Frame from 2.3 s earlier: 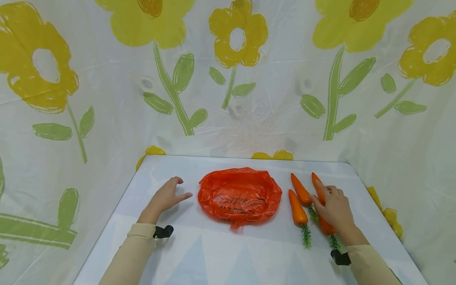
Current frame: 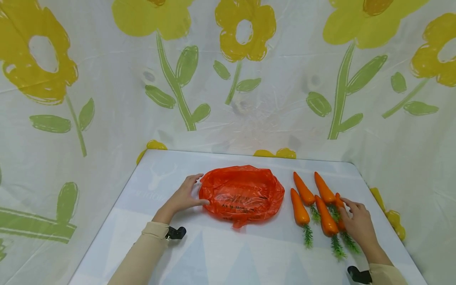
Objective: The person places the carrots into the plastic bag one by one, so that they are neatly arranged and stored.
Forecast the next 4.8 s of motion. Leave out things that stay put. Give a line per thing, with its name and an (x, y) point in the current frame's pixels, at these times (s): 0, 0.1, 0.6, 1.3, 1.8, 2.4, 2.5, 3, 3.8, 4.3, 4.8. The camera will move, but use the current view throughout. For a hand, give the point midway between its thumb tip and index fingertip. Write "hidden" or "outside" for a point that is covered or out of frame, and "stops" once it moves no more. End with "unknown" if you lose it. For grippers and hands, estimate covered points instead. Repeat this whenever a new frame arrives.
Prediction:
orange toy carrot with green leaves: (341, 212) (341, 212) (341, 212) (344, 214) (345, 213) (347, 213) (347, 212) (347, 212) (348, 208) (346, 206) (343, 203)
left hand: (205, 189) (206, 190) (208, 193) (208, 194) (208, 195) stops

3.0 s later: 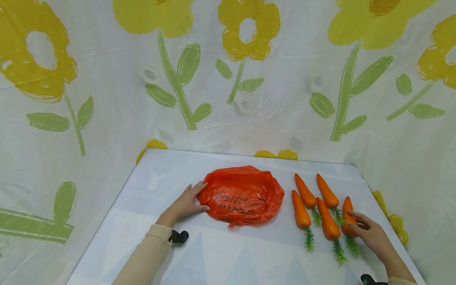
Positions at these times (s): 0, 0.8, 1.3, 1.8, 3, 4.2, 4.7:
orange toy carrot with green leaves: (349, 217) (350, 213) (348, 210) (345, 208) (326, 205) (304, 199) (298, 197)
right hand: (346, 216) (349, 213) (347, 211) (345, 209) (324, 203) (302, 199) (297, 199)

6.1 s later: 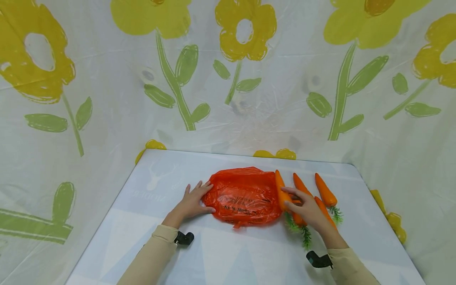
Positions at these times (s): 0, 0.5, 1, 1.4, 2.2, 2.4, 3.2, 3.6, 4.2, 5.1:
orange toy carrot with green leaves: (282, 193) (276, 194) (271, 196) (265, 197) (254, 200) (250, 199) (240, 197) (237, 197) (232, 195) (227, 192)
right hand: (281, 196) (276, 198) (270, 199) (264, 201) (253, 202) (249, 202) (239, 199) (235, 198) (230, 197) (224, 193)

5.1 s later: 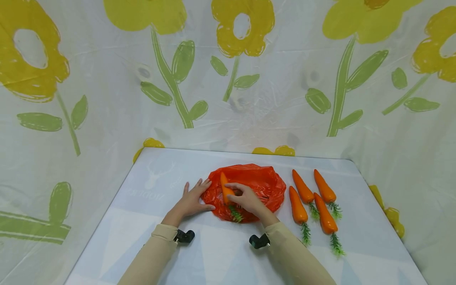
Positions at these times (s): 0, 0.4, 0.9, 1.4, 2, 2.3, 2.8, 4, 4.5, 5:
right hand: (223, 191) (220, 191) (217, 192) (216, 193) (216, 192) (217, 191) (219, 191) (228, 191) (233, 191) (241, 190)

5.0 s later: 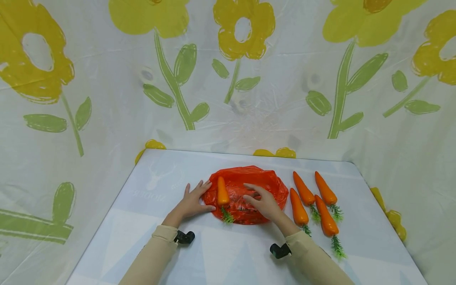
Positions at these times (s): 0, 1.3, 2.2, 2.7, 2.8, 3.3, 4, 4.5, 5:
right hand: (242, 191) (257, 193) (269, 194) (275, 195) (276, 195) (282, 195) (296, 194) (305, 193) (320, 194)

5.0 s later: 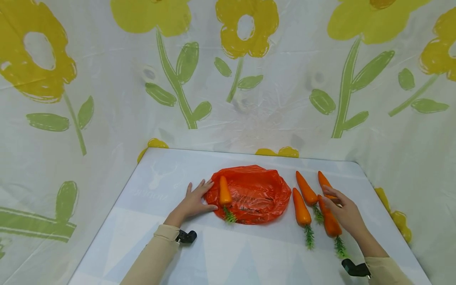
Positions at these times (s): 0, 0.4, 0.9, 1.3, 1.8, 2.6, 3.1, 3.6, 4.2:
orange toy carrot with green leaves: (326, 185) (326, 185) (326, 185) (326, 185) (328, 189) (335, 195) (338, 199) (340, 199) (342, 200)
right hand: (323, 194) (330, 191) (334, 187) (332, 188) (329, 191) (335, 198) (337, 203) (338, 203) (343, 204)

